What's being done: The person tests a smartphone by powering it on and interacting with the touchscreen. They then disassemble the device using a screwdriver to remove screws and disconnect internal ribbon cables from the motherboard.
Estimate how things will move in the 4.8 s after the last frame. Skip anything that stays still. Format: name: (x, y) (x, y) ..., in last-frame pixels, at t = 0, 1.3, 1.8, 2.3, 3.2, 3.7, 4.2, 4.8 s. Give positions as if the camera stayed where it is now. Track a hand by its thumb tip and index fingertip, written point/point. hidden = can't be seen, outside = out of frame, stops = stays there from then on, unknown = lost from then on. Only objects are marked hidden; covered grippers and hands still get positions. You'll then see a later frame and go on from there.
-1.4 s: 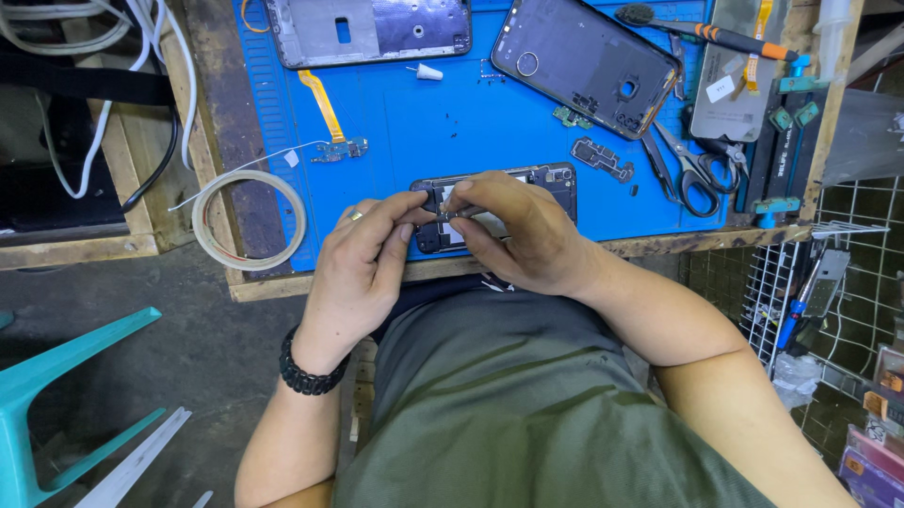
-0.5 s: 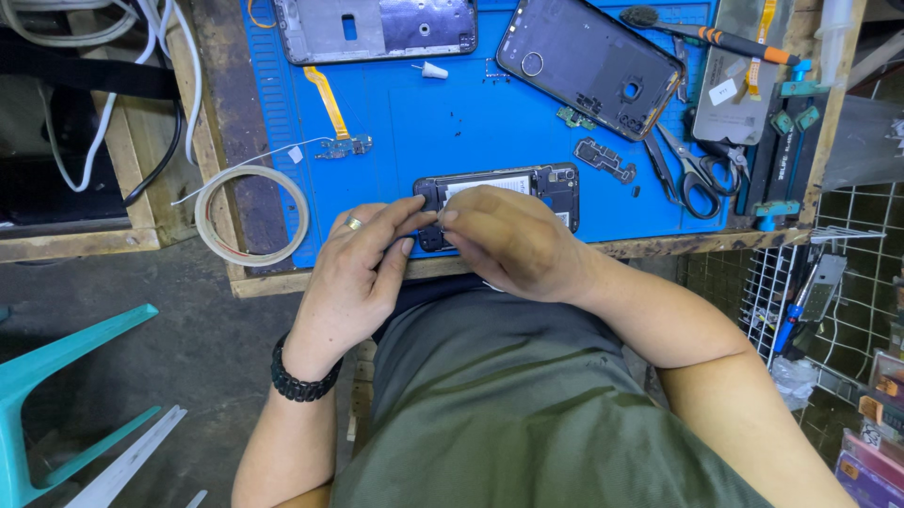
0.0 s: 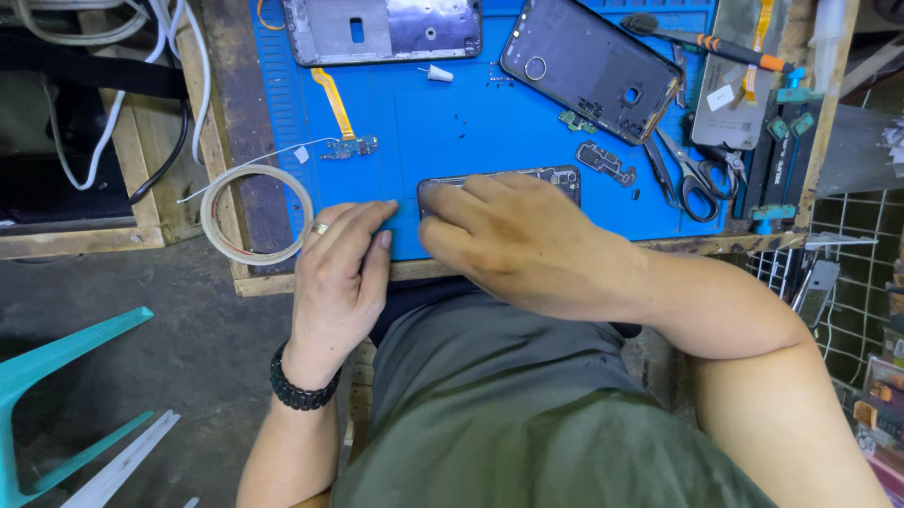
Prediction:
silver precision screwdriver: hidden hidden (697, 41) (690, 34) (646, 133) (644, 138) (637, 138) (591, 156)
left hand: (382, 230)/(391, 204) (386, 234)/(394, 205) (419, 179)/(421, 152) (446, 117)/(445, 115) (536, 166)/(530, 167) (543, 166)/(540, 165) (540, 164)/(537, 163) (512, 183)/(544, 158)
right hand: (453, 258)/(460, 239) (431, 269)/(432, 253) (660, 44)/(732, 12) (663, 45)/(734, 9) (612, 157)/(703, 91) (609, 158)/(692, 92) (591, 160)/(666, 89) (569, 170)/(617, 126)

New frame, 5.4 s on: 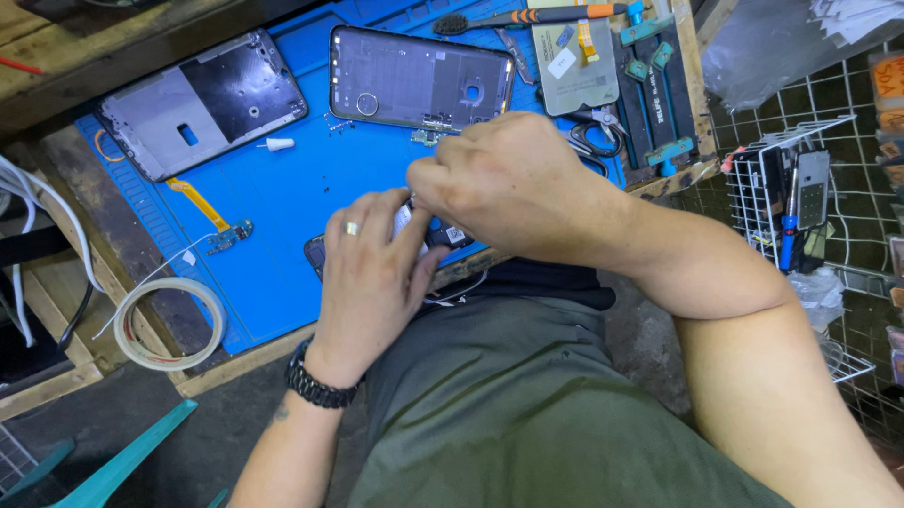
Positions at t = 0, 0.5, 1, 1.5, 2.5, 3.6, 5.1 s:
left hand: (439, 258)/(427, 209) (448, 282)/(436, 218) (452, 278)/(435, 211) (449, 279)/(433, 214) (319, 194)/(325, 189) (402, 231)/(417, 235) (413, 246)/(428, 208)
right hand: (430, 209)/(448, 188) (426, 208)/(430, 195) (443, 211)/(452, 198) (447, 207)/(454, 193) (448, 213)/(446, 202) (470, 225)/(531, 167) (444, 225)/(439, 199)

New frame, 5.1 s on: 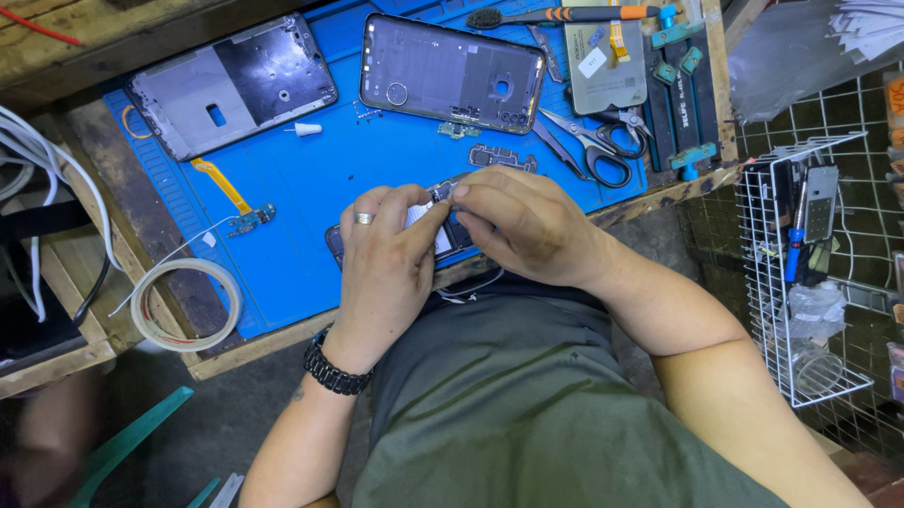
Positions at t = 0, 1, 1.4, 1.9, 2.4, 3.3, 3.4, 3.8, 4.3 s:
left hand: (429, 238)/(447, 201) (429, 234)/(430, 202) (432, 236)/(438, 208) (432, 236)/(438, 208) (436, 236)/(437, 207) (437, 238)/(427, 198) stops
right hand: (462, 218)/(462, 192) (473, 238)/(463, 223) (473, 245)/(463, 225) (461, 234)/(456, 219) (476, 232)/(484, 226) (489, 229)/(490, 217) (487, 229)/(489, 215) (487, 236)/(485, 218) (491, 236)/(485, 220)

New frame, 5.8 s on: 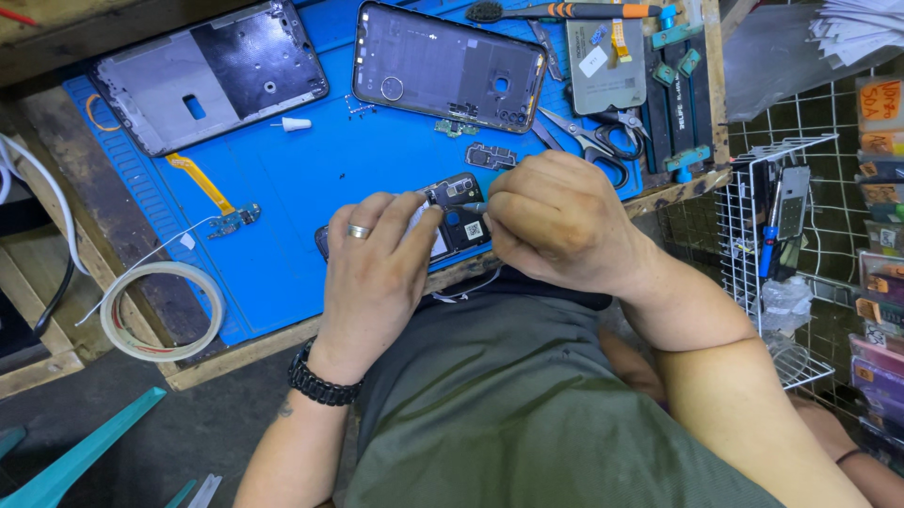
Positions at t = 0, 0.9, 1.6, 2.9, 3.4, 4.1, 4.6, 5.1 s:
silver precision screwdriver: (473, 207) (468, 212) hidden (480, 185) (469, 198) (458, 204) (452, 200) (460, 188)
right hand: (490, 223)/(498, 215) (484, 235)/(483, 217) (480, 261)/(489, 244) (474, 201)/(494, 156) (465, 210)/(482, 180) (462, 209)/(464, 188) (450, 216)/(448, 180) (458, 210)/(462, 160)

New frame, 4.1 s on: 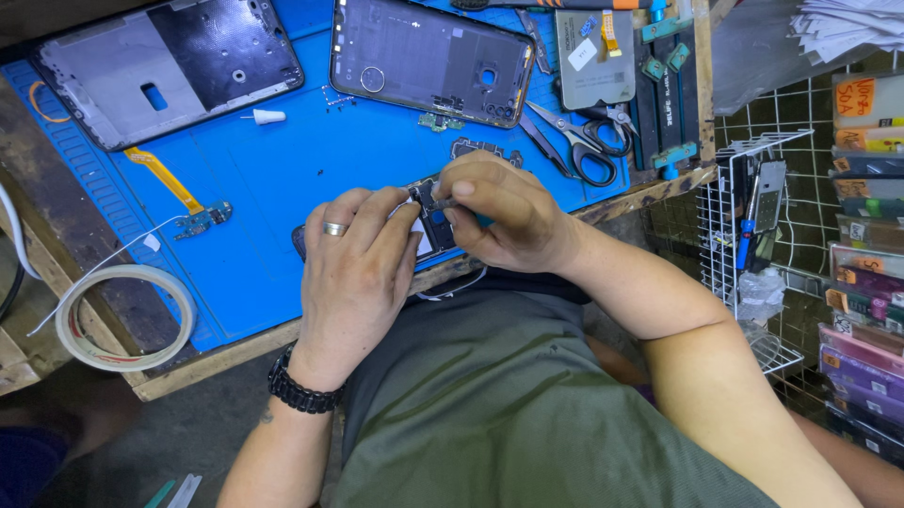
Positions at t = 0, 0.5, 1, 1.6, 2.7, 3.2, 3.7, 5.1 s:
silver precision screwdriver: (446, 202) (439, 197) (446, 185) (449, 177) (452, 200) (452, 223) (455, 213) (472, 203)
left hand: (417, 239)/(413, 202) (415, 239)/(413, 203) (415, 238)/(413, 205) (414, 243)/(413, 207) (415, 242)/(413, 208) (416, 239)/(412, 208) (416, 240)/(412, 208) (416, 251)/(418, 221)
right hand: (448, 207)/(455, 185) (435, 213)/(438, 176) (442, 207)/(451, 156) (444, 204)/(460, 143) (447, 214)/(459, 177) (443, 225)/(452, 213) (440, 222)/(456, 203) (463, 218)/(486, 180)

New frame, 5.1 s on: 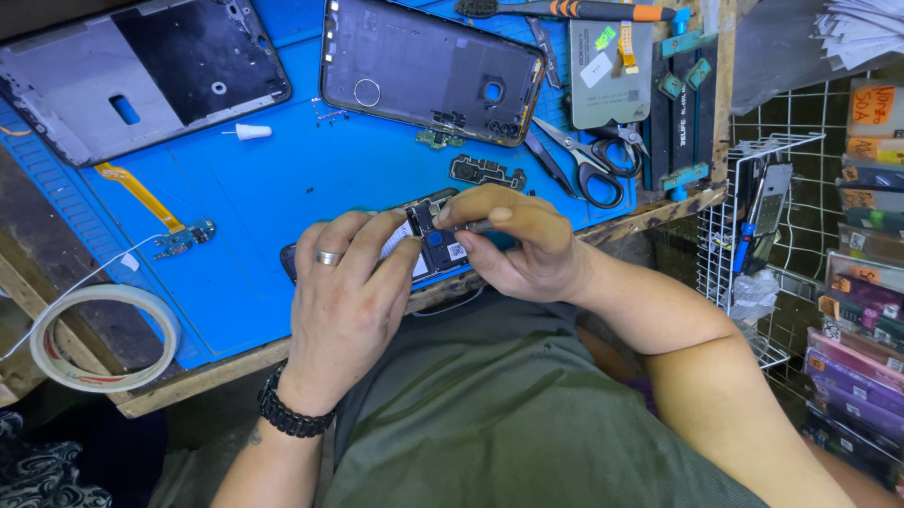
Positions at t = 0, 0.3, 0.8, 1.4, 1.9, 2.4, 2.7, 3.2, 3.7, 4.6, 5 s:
silver precision screwdriver: (473, 226) (478, 225) (497, 210) (498, 196) (507, 195) (533, 192) (530, 190) (524, 193) (463, 236) stops
left hand: (411, 268)/(414, 239) (414, 263)/(408, 235) (393, 258)/(381, 251) (295, 214)/(286, 185) (302, 203)/(292, 199) (426, 238)/(424, 239) (423, 236)/(421, 237) (421, 237)/(418, 240) (409, 255)/(426, 228) (405, 248)/(406, 217) (405, 248)/(406, 217)
right hand: (463, 236)/(490, 211) (464, 235)/(494, 203) (478, 228)/(527, 182) (474, 218)/(529, 169) (478, 213)/(537, 163) (497, 214)/(583, 147) (501, 210)/(587, 140) (490, 216)/(569, 149) (451, 238)/(486, 221) (452, 236)/(484, 225) (452, 237)/(478, 224)

